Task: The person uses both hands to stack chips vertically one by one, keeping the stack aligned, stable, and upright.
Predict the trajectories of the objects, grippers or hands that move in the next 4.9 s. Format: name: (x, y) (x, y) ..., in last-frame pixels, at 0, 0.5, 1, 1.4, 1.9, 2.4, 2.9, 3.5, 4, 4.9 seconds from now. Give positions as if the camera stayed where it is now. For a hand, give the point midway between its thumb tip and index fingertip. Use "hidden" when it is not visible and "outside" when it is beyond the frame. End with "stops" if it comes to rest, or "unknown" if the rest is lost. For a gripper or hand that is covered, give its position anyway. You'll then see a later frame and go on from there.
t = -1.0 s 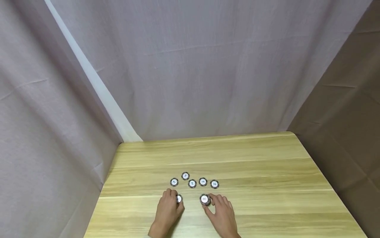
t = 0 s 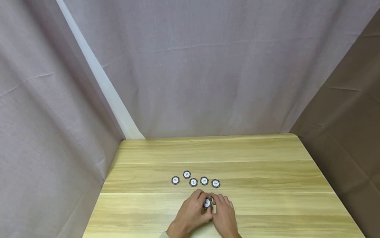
black and white poker chip: (175, 180) (175, 180) (175, 180) (175, 180) (175, 180) (175, 180) (179, 182) (180, 190) (199, 196) (208, 199)
left hand: (214, 202) (217, 202) (216, 199) (211, 192) (183, 185) (183, 187) (186, 183) (187, 190) (207, 197) (216, 197)

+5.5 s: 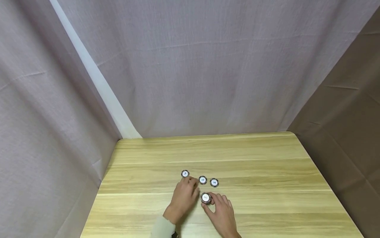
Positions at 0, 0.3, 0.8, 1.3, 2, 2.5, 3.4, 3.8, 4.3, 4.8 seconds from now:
black and white poker chip: (193, 182) (194, 182) (195, 186) (193, 190) (192, 190) (190, 189) (200, 195) (206, 199) (208, 205) (209, 202)
left hand: (204, 184) (200, 182) (201, 185) (199, 192) (200, 190) (195, 189) (209, 195) (213, 198) (215, 196) (215, 193)

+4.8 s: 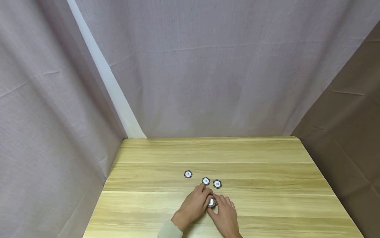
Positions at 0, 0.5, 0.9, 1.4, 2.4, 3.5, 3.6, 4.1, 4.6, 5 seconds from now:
black and white poker chip: (188, 174) (189, 174) (189, 175) (193, 187) (207, 203) (212, 200) (213, 200) (210, 199) stops
left hand: (218, 194) (202, 177) (198, 178) (197, 188) (215, 202) (218, 199) (218, 199) (221, 197) (212, 179) (214, 184)

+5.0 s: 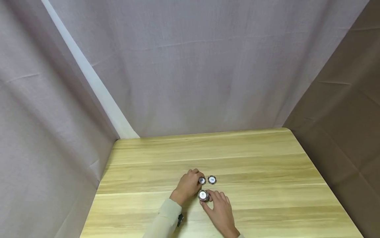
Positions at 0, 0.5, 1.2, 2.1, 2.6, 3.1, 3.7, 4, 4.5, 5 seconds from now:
black and white poker chip: (202, 180) (194, 184) (197, 193) hidden hidden hidden (204, 195) stops
black and white poker chip: (212, 179) (212, 179) (212, 179) (212, 179) (212, 179) (212, 179) (213, 180) (214, 181) (204, 183) (195, 183)
left hand: (208, 180) (199, 184) (206, 193) (214, 196) (214, 197) (218, 182) (218, 181) (219, 186) (211, 184) (202, 184)

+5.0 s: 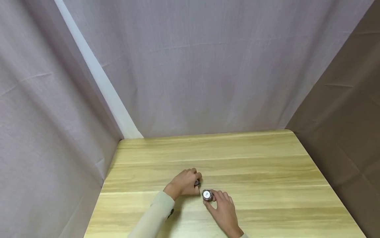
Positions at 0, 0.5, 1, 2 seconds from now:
black and white poker chip: (197, 182) (207, 192) (208, 195) hidden
left hand: (204, 184) (214, 193) (216, 195) (215, 198)

